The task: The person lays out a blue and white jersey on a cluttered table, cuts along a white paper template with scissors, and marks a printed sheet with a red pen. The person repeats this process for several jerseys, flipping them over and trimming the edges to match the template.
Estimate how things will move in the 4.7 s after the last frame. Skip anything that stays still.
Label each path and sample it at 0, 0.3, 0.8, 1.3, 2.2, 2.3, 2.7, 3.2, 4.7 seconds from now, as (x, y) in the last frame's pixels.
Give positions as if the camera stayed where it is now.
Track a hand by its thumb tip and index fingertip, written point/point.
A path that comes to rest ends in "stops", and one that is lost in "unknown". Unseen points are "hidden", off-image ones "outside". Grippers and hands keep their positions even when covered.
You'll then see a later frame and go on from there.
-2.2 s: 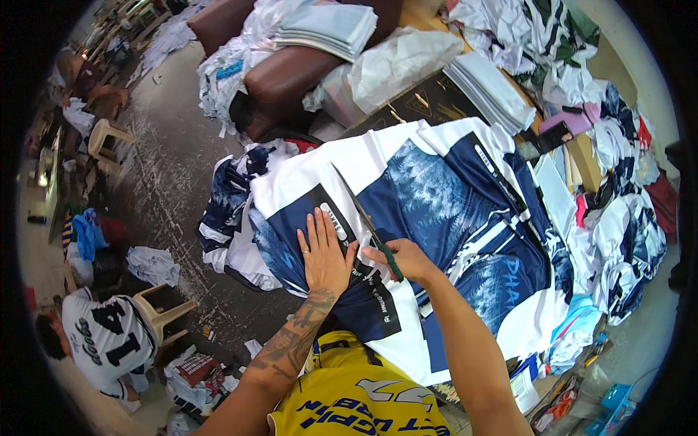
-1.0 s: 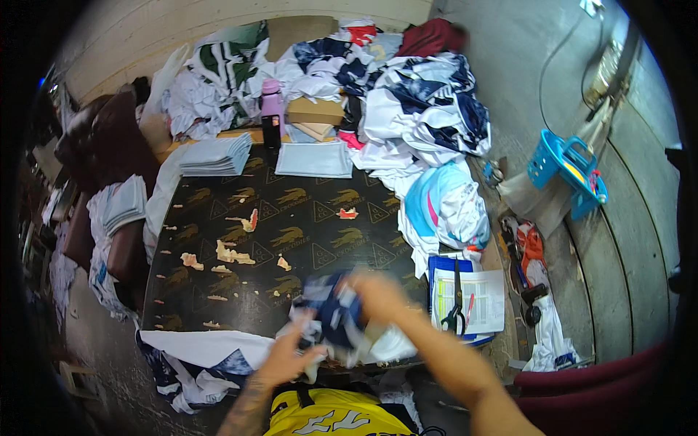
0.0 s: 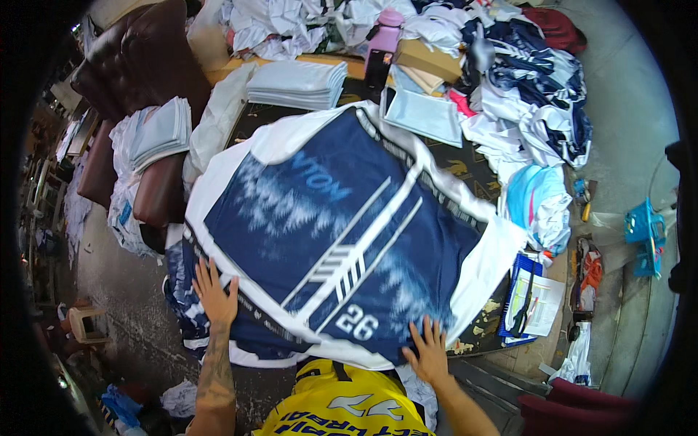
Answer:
red pen: (533, 306) hidden hidden hidden (539, 303) (544, 324) (526, 316) (542, 319) (539, 297)
navy and white jersey fabric number 26: (344, 234) (336, 267) (346, 230) (343, 224) (384, 237) stops
left hand: (235, 280)/(211, 258) (259, 210)/(230, 193) (280, 193)/(254, 168) (212, 267)/(191, 249) (500, 308)/(511, 285) (502, 304)/(510, 281) (492, 311)/(502, 289) (494, 310)/(500, 290) unknown
right hand: (401, 349)/(411, 323) (408, 299)/(422, 271) (421, 296)/(434, 262) (394, 361)/(403, 332) (525, 313)/(526, 315) (533, 313)/(532, 311) (519, 304)/(524, 301) (530, 307)/(535, 302) (516, 291)/(518, 288)

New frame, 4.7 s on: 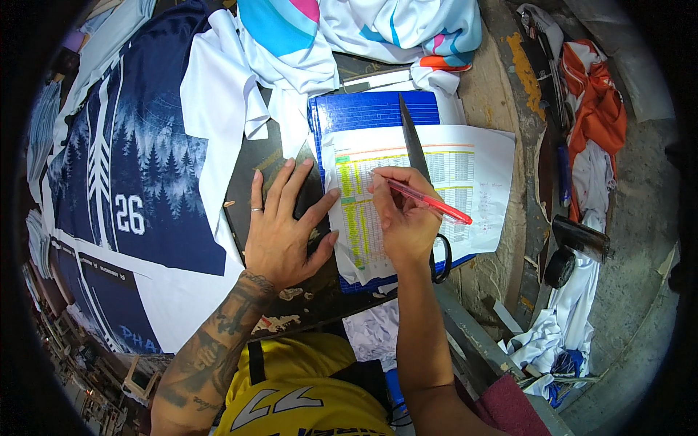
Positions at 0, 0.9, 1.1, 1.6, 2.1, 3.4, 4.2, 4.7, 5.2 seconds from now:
green-handled scissors: (422, 177) (429, 200) (429, 198) (435, 198) (435, 198) (435, 198) (435, 198) (435, 198) (430, 206)
red pen: (425, 199) (450, 267) (435, 261) (450, 298) (406, 297) (444, 301) hidden hidden hidden
navy and white jersey fabric number 26: (129, 216) (129, 216) (129, 216) (129, 216) (129, 216) (129, 216) (144, 214) (150, 221) (161, 181)
right hand: (375, 182)/(376, 175) (422, 219)/(444, 206) (414, 224)/(439, 211) (413, 245)/(415, 232) (383, 257)/(387, 248) (397, 267)/(401, 265) (183, 290)/(175, 249) unknown

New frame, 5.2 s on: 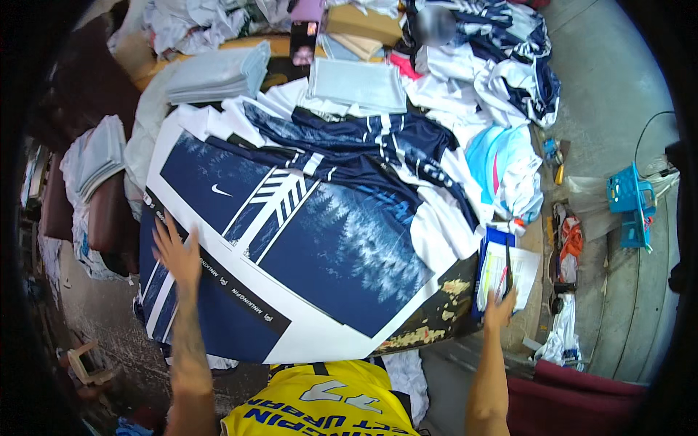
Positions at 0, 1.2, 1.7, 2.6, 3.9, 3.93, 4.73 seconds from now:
green-handled scissors: (508, 278) (402, 358) (389, 351) (279, 286) (169, 225) (166, 228) (472, 285)
navy and white jersey fabric number 26: (322, 218) (334, 264) (332, 259) (295, 216) (494, 49) stops
navy and white jersey fabric number 25: (202, 311) (208, 309) (212, 310) (205, 302) (213, 299) (212, 309) (337, 224)
left hand: (195, 227)/(166, 212) (362, 357)/(361, 352) (364, 357)/(365, 353) (368, 367)/(370, 354) (255, 313)/(235, 297) (263, 324)/(249, 310) (241, 332)/(239, 324)
right hand: (491, 291)/(514, 285) (417, 383)/(417, 365) (395, 375)/(409, 367) (297, 323)/(328, 323) (175, 239)/(203, 242) (179, 244)/(206, 246) (437, 309)/(457, 292)

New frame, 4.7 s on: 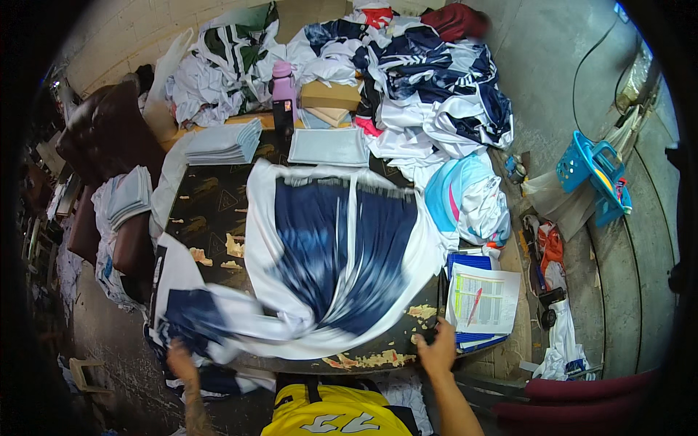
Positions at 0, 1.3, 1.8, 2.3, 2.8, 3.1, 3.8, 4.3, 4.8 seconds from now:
red pen: (476, 304) (476, 304) (476, 304) (476, 304) (476, 304) (474, 305) (488, 325) (484, 326) (482, 326)
navy and white jersey fabric number 25: (322, 267) (257, 271) (275, 264) (267, 268) (289, 270) (301, 257) stops
left hand: (227, 345)/(227, 339) (187, 285)/(169, 269) (201, 242)/(181, 223) (205, 229)/(191, 210) (177, 320)/(158, 308) (336, 327)/(327, 301) (435, 328)/(445, 303) (430, 339)/(436, 321) (430, 341)/(439, 322)
right hand: (412, 338)/(432, 320) (316, 342)/(328, 313) (321, 317)/(335, 283) (342, 285)/(353, 253) (346, 350)/(356, 325) (457, 321)/(464, 327) (469, 319)/(469, 315) (461, 318)/(460, 317) (455, 325)/(458, 321)

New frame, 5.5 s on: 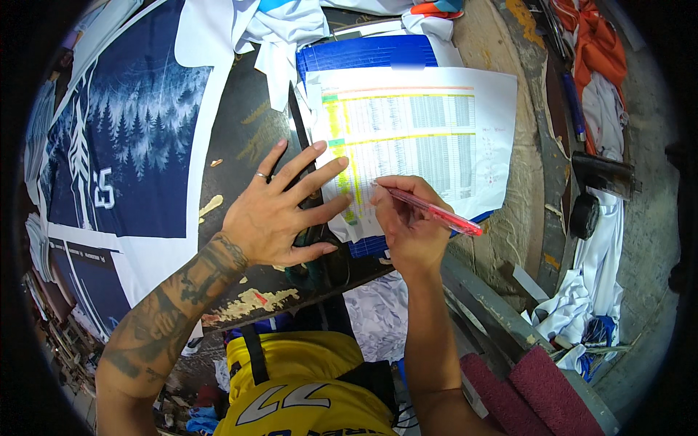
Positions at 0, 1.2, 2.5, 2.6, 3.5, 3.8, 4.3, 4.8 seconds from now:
red pen: (431, 210) (425, 165) (427, 142) (428, 139) (431, 163) (432, 174) (441, 210) (429, 241)
left hand: (330, 247)/(339, 204) (324, 248)/(351, 197) (327, 251)/(349, 204) (327, 251)/(349, 204) (324, 245)/(348, 196) (327, 240)/(348, 193) (322, 237)/(346, 190) (321, 236)/(338, 192)
right hand: (377, 191)/(380, 180) (367, 155)/(369, 148) (365, 137)/(367, 128) (365, 133)/(367, 124) (372, 152)/(372, 143) (373, 161)/(372, 155) (384, 194)/(387, 187) (378, 220)/(380, 211)

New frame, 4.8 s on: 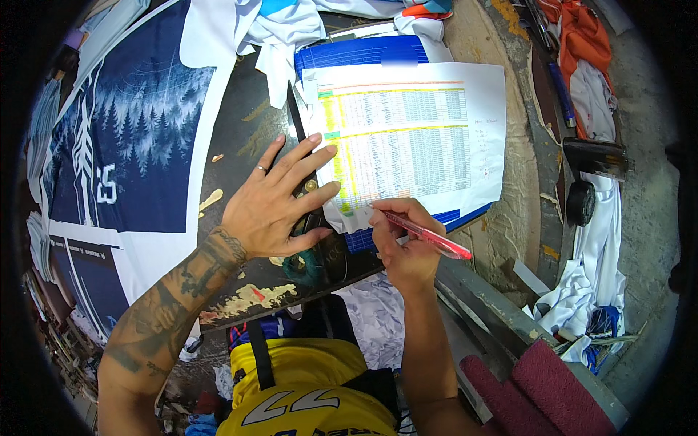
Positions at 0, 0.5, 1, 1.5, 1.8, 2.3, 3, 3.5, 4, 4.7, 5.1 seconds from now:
red pen: (425, 234) (431, 235) (417, 236) (469, 311) (425, 186) (415, 170) stops
navy and white jersey fabric number 25: (120, 187) (120, 187) (120, 187) (120, 187) (120, 187) (120, 187) (143, 182) (120, 189) stops
left hand: (319, 232)/(335, 188) (321, 232)/(338, 192) (319, 231)/(341, 192) (327, 229)/(342, 190) (329, 224)/(339, 174) (142, 263)/(119, 247) (114, 311)/(101, 308) (104, 301)/(93, 300) (168, 303)/(141, 284) (173, 301)/(150, 278) (175, 300)/(150, 277)
right hand: (375, 215)/(377, 206) (381, 215)/(383, 209) (370, 218)/(376, 207) (411, 256)/(418, 252) (407, 224)/(424, 237) (247, 269)/(255, 255) (163, 281)/(148, 245) (156, 287)/(142, 249) (200, 288)/(194, 241) (200, 284)/(199, 242) (201, 283)/(200, 241)

